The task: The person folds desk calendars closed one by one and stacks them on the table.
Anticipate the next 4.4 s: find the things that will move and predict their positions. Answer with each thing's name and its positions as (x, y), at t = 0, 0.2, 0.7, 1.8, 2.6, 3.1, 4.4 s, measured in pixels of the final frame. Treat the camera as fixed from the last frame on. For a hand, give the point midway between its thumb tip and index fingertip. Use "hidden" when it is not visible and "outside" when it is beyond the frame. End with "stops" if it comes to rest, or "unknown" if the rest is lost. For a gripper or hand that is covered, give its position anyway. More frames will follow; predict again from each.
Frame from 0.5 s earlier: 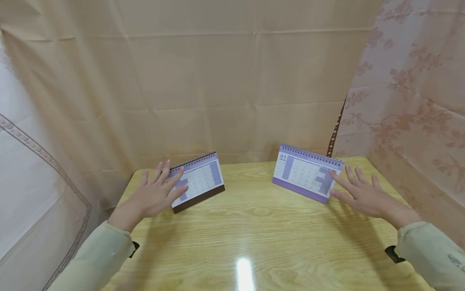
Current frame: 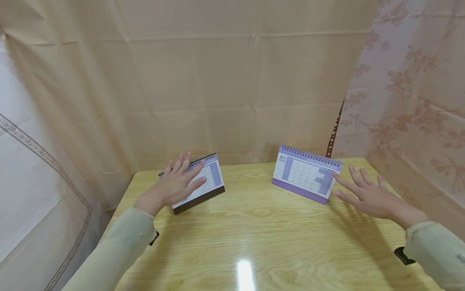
right hand: (336, 183) (337, 183) (334, 185) (336, 174) (342, 167) (338, 164) (337, 168)

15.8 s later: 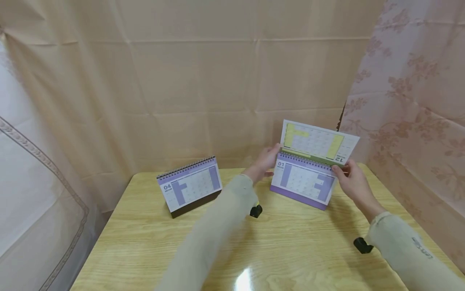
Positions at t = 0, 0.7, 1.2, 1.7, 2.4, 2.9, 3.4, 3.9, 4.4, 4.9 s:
left hand: (281, 146) (279, 147) (281, 152) (279, 157) (282, 166) (282, 168) (280, 171) stops
right hand: (336, 161) (336, 161) (336, 162) (337, 170) (343, 173) (337, 179) (332, 186) stops

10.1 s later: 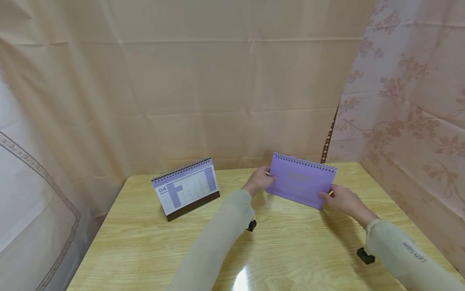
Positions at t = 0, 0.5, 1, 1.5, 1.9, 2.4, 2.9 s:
purple 2027 desk calendar: (301, 181) (301, 182) (301, 181) (302, 177) (300, 173) (288, 168) (273, 168)
left hand: (274, 174) (272, 175) (272, 174) (273, 172) (271, 168) (259, 168) (244, 173)
right hand: (323, 193) (324, 196) (324, 196) (326, 192) (324, 188) (311, 181) (301, 179)

